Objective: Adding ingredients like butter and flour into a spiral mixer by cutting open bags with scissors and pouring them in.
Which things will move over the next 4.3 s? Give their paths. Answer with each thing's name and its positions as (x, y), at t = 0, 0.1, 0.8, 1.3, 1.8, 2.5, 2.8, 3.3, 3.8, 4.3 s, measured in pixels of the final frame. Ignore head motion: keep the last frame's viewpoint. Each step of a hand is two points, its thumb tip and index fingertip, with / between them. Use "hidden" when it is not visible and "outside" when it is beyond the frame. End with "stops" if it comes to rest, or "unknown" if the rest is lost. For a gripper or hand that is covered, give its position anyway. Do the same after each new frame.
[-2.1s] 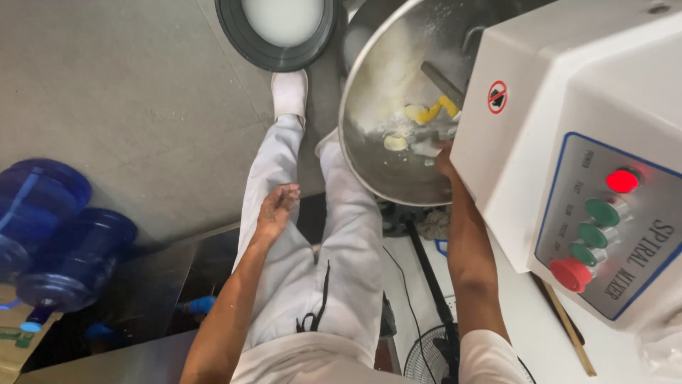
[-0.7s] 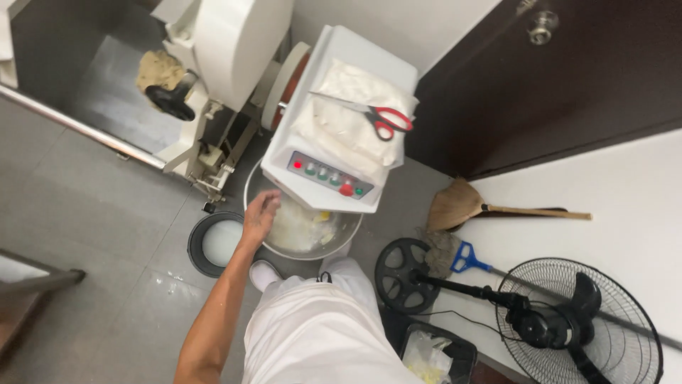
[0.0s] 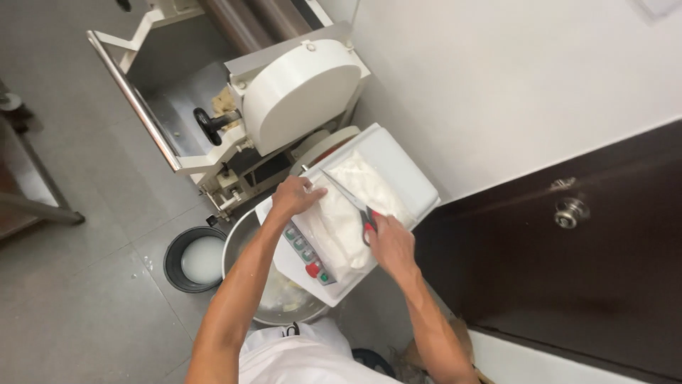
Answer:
red and black scissors: (360, 209) (373, 223) (389, 266) (489, 186) (459, 188) (450, 184) (448, 193) (457, 195) (496, 225) (464, 197)
plastic bag of flour: (346, 213) (347, 220) (344, 225) (396, 208) (380, 207) (374, 211) (377, 217) (375, 217) (372, 218) (393, 230)
left hand: (323, 190)/(309, 186) (320, 191)/(309, 187) (300, 223)/(295, 216) (349, 193)/(349, 197) (333, 189)/(332, 193) (328, 196)/(328, 197) (343, 218)/(340, 208) (334, 228)/(334, 217) (403, 235)/(416, 223) (413, 214)/(410, 218)
right hand: (371, 234)/(377, 219) (387, 247)/(390, 231) (361, 267)/(367, 276) (445, 204)/(459, 201) (423, 208)/(434, 202) (415, 208)/(427, 201) (419, 213)/(429, 209) (426, 210)/(436, 206) (475, 250)/(479, 235) (441, 229)/(444, 206)

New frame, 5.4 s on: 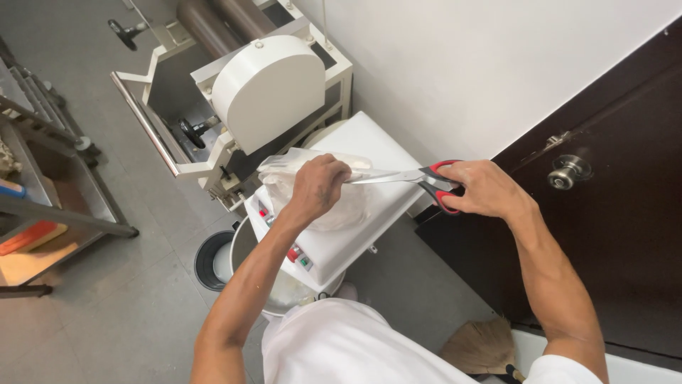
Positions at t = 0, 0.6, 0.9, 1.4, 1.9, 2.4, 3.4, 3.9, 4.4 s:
red and black scissors: (416, 176) (419, 177) (457, 181) (347, 165) (357, 162) (376, 150) (367, 158) (420, 141) (447, 180)
plastic bag of flour: (332, 197) (327, 196) (314, 191) (315, 199) (307, 191) (303, 192) (307, 189) (319, 193) (314, 194)
left hand: (345, 176)/(346, 176) (347, 173)/(348, 173) (353, 182)/(357, 182) (320, 193)/(320, 189) (262, 187)/(263, 184) (255, 169)/(255, 173) (343, 247)/(343, 222) (310, 199)/(312, 176) (357, 177)/(358, 160)
right hand: (443, 200)/(437, 175) (448, 196)/(439, 178) (476, 204)/(472, 186) (346, 193)/(357, 181) (352, 191)/(362, 185) (362, 172)/(373, 171) (351, 182)/(363, 181) (411, 193)/(431, 167) (471, 210)/(469, 184)

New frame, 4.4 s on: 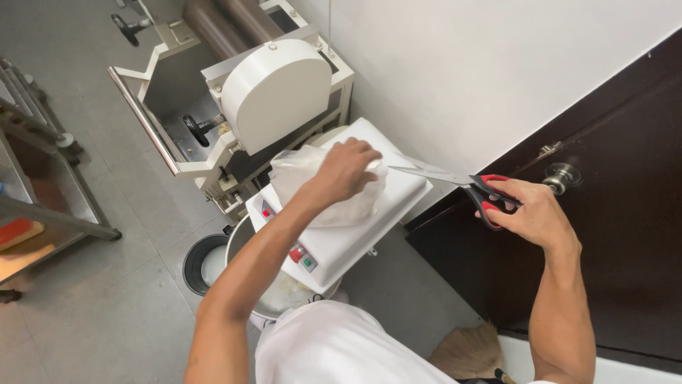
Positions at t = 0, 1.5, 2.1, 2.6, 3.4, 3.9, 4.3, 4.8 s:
red and black scissors: (464, 180) (386, 177) (363, 167) (462, 171) (450, 147) (358, 141) (410, 156) (448, 149)
plastic bag of flour: (330, 192) (334, 198) (291, 198) (331, 193) (341, 188) (336, 190) (344, 190) (349, 191)
left hand: (373, 177)/(375, 161) (375, 156)/(372, 157) (263, 112)/(251, 102) (346, 168)/(345, 163) (348, 153)/(350, 151) (349, 145)/(348, 141) (356, 150)/(357, 144) (362, 156)/(359, 151)
right hand: (487, 208)/(485, 184) (409, 194)/(404, 176) (389, 186)/(381, 166) (465, 205)/(477, 182) (450, 180)/(461, 160) (365, 164)/(366, 155) (402, 167)/(407, 159) (446, 173)/(451, 155)

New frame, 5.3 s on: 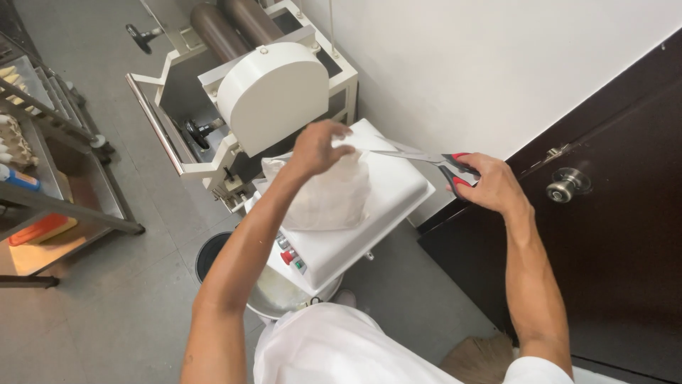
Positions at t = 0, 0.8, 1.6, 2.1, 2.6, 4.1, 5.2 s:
red and black scissors: (437, 159) (412, 155) (432, 134) (326, 134) (340, 116) (339, 119) (343, 114)
plastic bag of flour: (325, 192) (320, 195) (323, 196) (310, 197) (299, 189) stops
left hand: (351, 146)/(350, 133) (331, 142)/(335, 135) (329, 159)/(330, 157) (307, 168)/(306, 164) (251, 162)/(253, 149) (256, 157)/(261, 154) (241, 153)/(250, 147)
right hand: (451, 186)/(452, 160) (433, 176)/(430, 155) (425, 168)/(439, 147) (339, 160)/(342, 143) (351, 148)/(354, 132) stops

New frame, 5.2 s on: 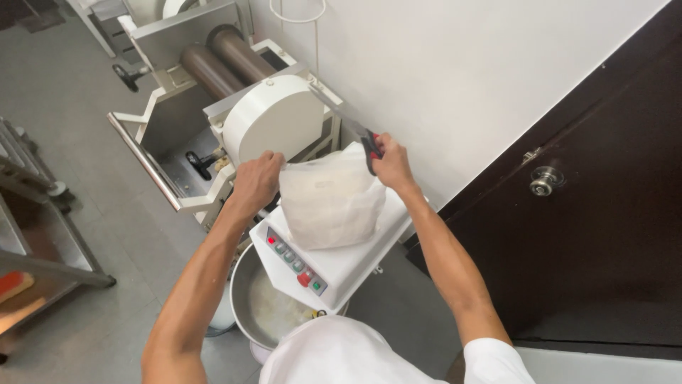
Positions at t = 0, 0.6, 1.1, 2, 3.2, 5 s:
red and black scissors: (359, 131) (434, 125) (444, 157) (422, 153) (347, 159) (132, 236)
plastic bag of flour: (331, 201) (341, 206) (339, 205) (340, 206) (342, 205) (255, 227)
left hand: (270, 173)/(277, 167) (368, 153)/(366, 147) (374, 147)/(374, 144) (379, 148)/(377, 150) (309, 105)/(304, 105) unknown
right hand: (370, 159)/(372, 146) (435, 153)/(445, 133) (467, 178)/(462, 157) (446, 168)/(439, 152) (375, 166)/(361, 160) (151, 258)/(154, 242)

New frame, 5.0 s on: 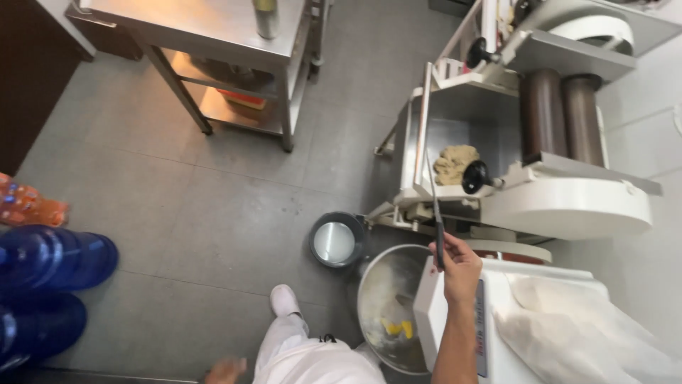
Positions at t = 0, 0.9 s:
red and black scissors: (437, 213) (414, 36)
right hand: (435, 244)/(444, 233) (410, 52)/(416, 48)

